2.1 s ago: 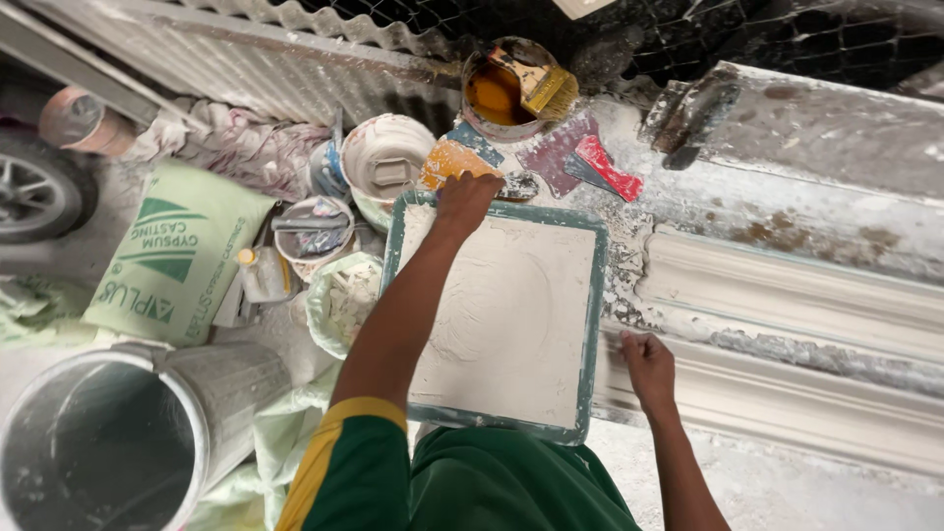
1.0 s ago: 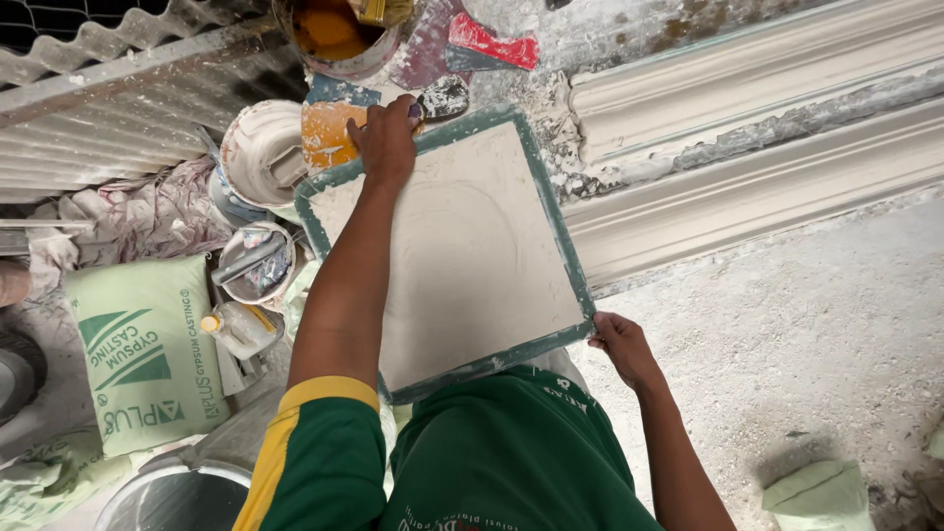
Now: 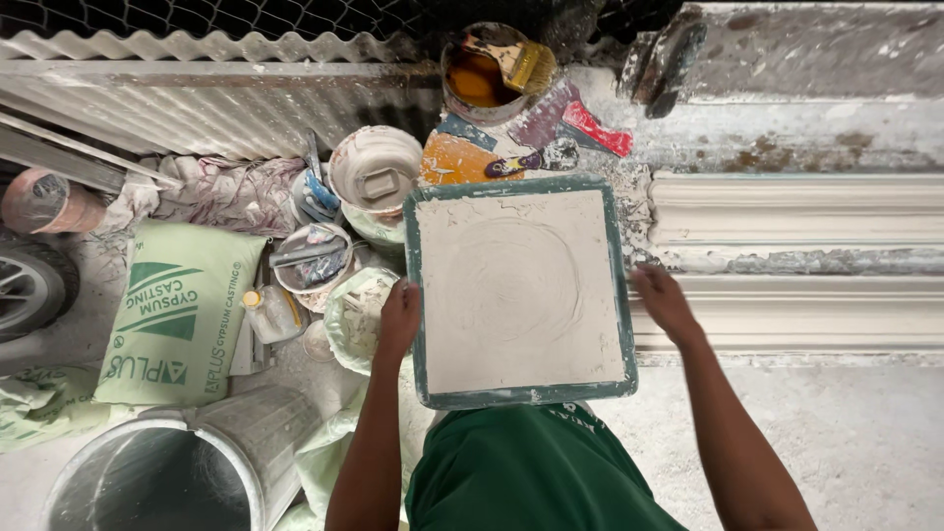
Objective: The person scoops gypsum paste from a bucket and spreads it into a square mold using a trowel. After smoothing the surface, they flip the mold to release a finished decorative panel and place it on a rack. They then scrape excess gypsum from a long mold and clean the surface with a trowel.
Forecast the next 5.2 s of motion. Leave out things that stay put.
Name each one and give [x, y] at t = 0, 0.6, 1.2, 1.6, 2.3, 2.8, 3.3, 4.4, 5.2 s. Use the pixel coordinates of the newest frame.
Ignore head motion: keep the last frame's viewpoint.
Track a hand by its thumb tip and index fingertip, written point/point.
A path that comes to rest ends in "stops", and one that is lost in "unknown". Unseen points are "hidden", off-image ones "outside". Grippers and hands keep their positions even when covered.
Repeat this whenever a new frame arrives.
square green-grey mold: [519, 292] [510, 279] [525, 182] [529, 217] [515, 358] [515, 352] [511, 319] [504, 296] [505, 298]
square white decorative gypsum panel: [519, 292] [510, 281] [517, 190] hidden hidden hidden hidden hidden hidden
left hand: [415, 279]/[414, 278] [404, 256]/[395, 260] [372, 205]/[364, 203] [388, 256]/[383, 244] [377, 365]/[390, 338] [387, 373]/[406, 382] [390, 333]/[393, 353] [405, 325]/[408, 320] [403, 347]/[405, 357]
right hand: [631, 268]/[632, 262] [602, 254]/[617, 270] [638, 188]/[649, 185] [649, 227]/[648, 219] [646, 402]/[630, 395] [631, 390]/[618, 376] [623, 357]/[608, 348] [609, 358]/[596, 365] [599, 381]/[584, 380]

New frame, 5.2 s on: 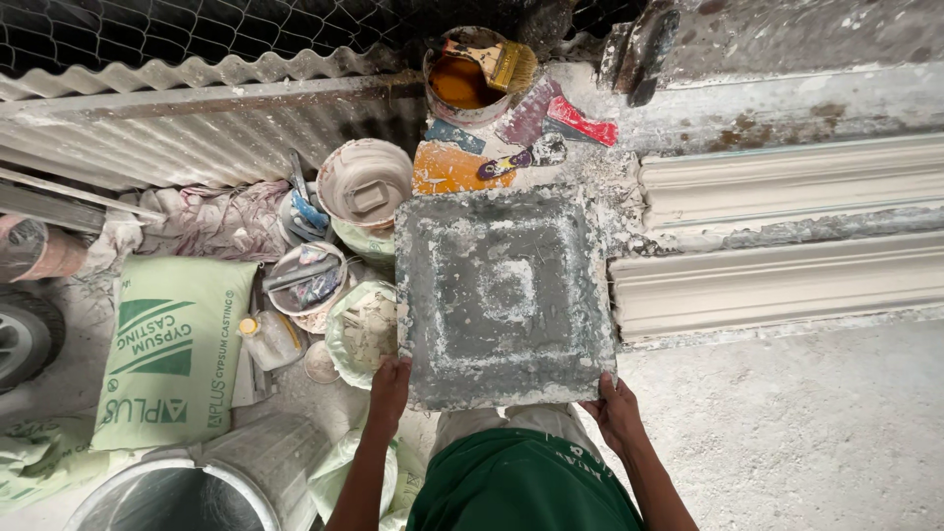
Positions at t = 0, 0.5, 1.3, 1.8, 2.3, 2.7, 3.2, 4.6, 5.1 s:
square green-grey mold: [504, 298] [506, 298] [526, 295] [550, 275] [540, 274] [543, 272] [550, 267] [627, 170] [825, 353]
left hand: [407, 358]/[410, 368] [411, 364]/[409, 373] [429, 369]/[435, 374] [452, 342]/[456, 350] [444, 342]/[449, 348] [445, 345]/[450, 347] [444, 335]/[449, 341] [431, 208]/[451, 202] [558, 337]/[568, 313]
right hand: [606, 371]/[591, 372] [609, 371]/[591, 374] [653, 350]/[637, 359] [670, 338]/[655, 344] [649, 338]/[638, 348] [654, 332]/[646, 341] [673, 324]/[670, 324] [848, 169]/[828, 160] outside

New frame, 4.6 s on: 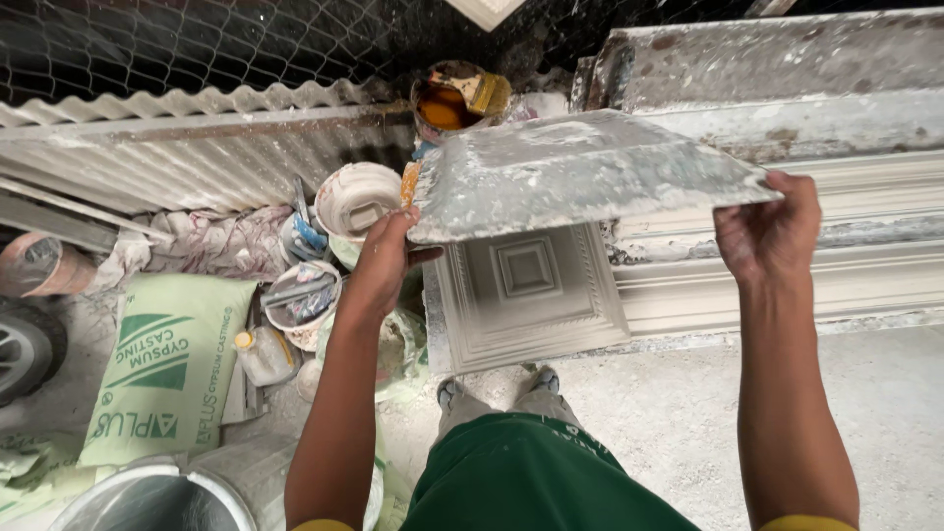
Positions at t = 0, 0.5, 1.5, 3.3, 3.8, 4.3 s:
square green-grey mold: [583, 177] [762, 335] outside hidden hidden hidden
left hand: [409, 211]/[430, 208] [522, 326]/[535, 307] outside [815, 304]/[802, 297] [808, 302]/[797, 301] [927, 370]/[921, 378]
right hand: [774, 173]/[758, 168] outside outside unknown

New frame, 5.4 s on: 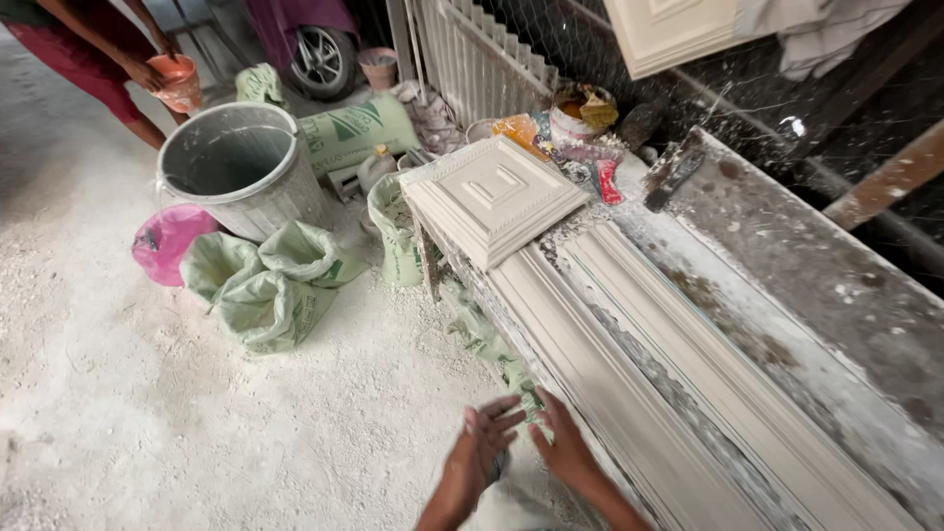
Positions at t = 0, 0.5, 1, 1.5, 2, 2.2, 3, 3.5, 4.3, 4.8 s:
square white decorative gypsum panel: [494, 192] [494, 192] [500, 220] [496, 213] [526, 208] [551, 266] outside outside hidden hidden
left hand: [463, 403]/[507, 401] [438, 258]/[438, 262] [448, 257]/[449, 280] [452, 257]/[437, 275] [475, 197]/[472, 201] [510, 229]/[509, 227] outside outside unknown
right hand: [533, 420]/[533, 392] [580, 240]/[578, 235] [551, 195]/[561, 209] [560, 188]/[566, 210] [652, 253]/[647, 277] [658, 360]/[651, 372] outside outside unknown

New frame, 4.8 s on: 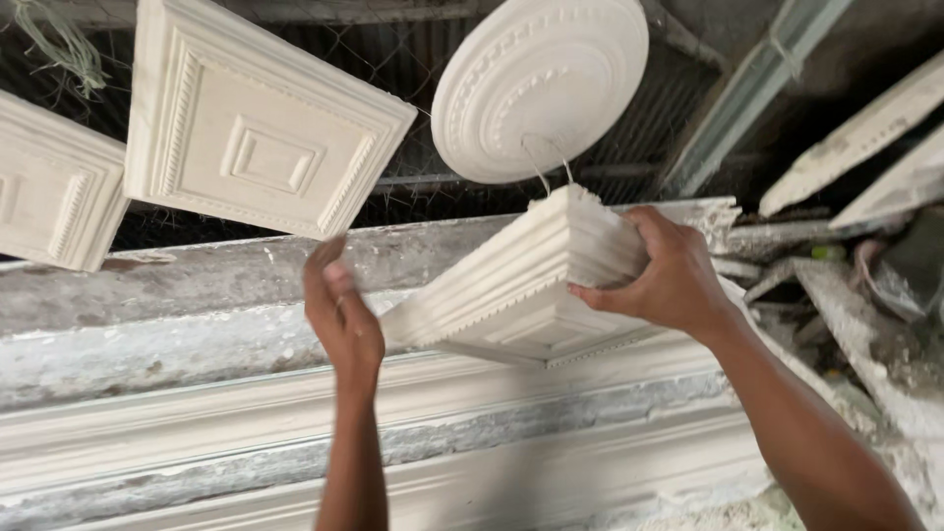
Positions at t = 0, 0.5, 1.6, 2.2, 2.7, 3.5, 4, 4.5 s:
square white decorative gypsum panel: [538, 288] [567, 170] [548, 134] [537, 132] [533, 126] [534, 142] hidden hidden
left hand: [350, 283]/[358, 258] [455, 206]/[448, 193] [442, 156]/[436, 155] [438, 154]/[429, 147] [444, 155]/[427, 155] [569, 420]/[561, 395] outside outside
right hand: [581, 294]/[615, 226] [612, 131]/[641, 90] [591, 85]/[609, 52] [571, 95]/[589, 52] [570, 93]/[600, 43] [542, 398]/[535, 405] outside outside

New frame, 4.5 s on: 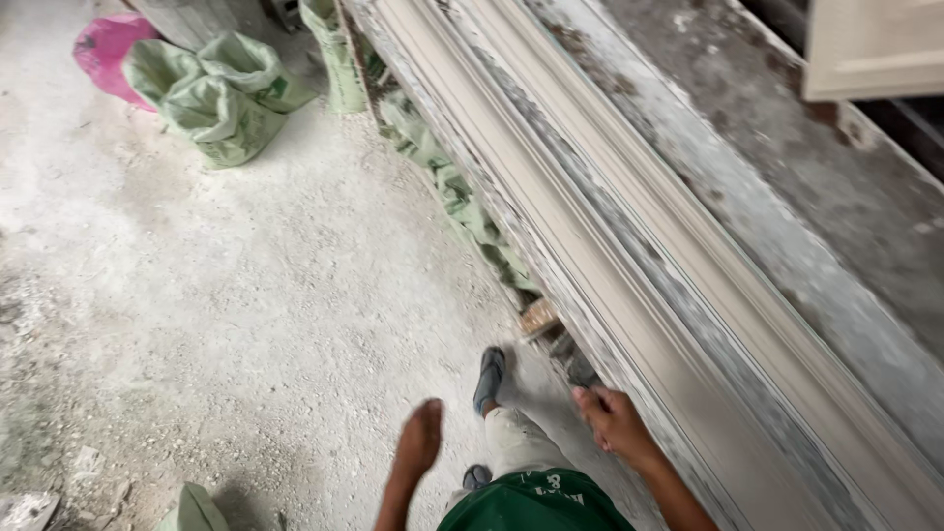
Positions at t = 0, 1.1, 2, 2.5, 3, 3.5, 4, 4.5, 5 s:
putty knife with purple handle: hidden outside outside outside outside outside outside [347, 2] [368, 20]
left hand: [439, 400]/[440, 400] [443, 53]/[452, 51] outside outside [374, 8]/outside outside [368, 16]/[370, 15] [353, 50]/[347, 49] [367, 72]/[378, 63]
right hand: [578, 396]/[580, 416] [513, 170]/[525, 171] [505, 158]/[519, 149] [512, 155]/[526, 145] [497, 146]/[508, 138] [483, 116]/[495, 106] [481, 114]/[493, 107] [474, 108]/[484, 101] [419, 41]/[426, 51]

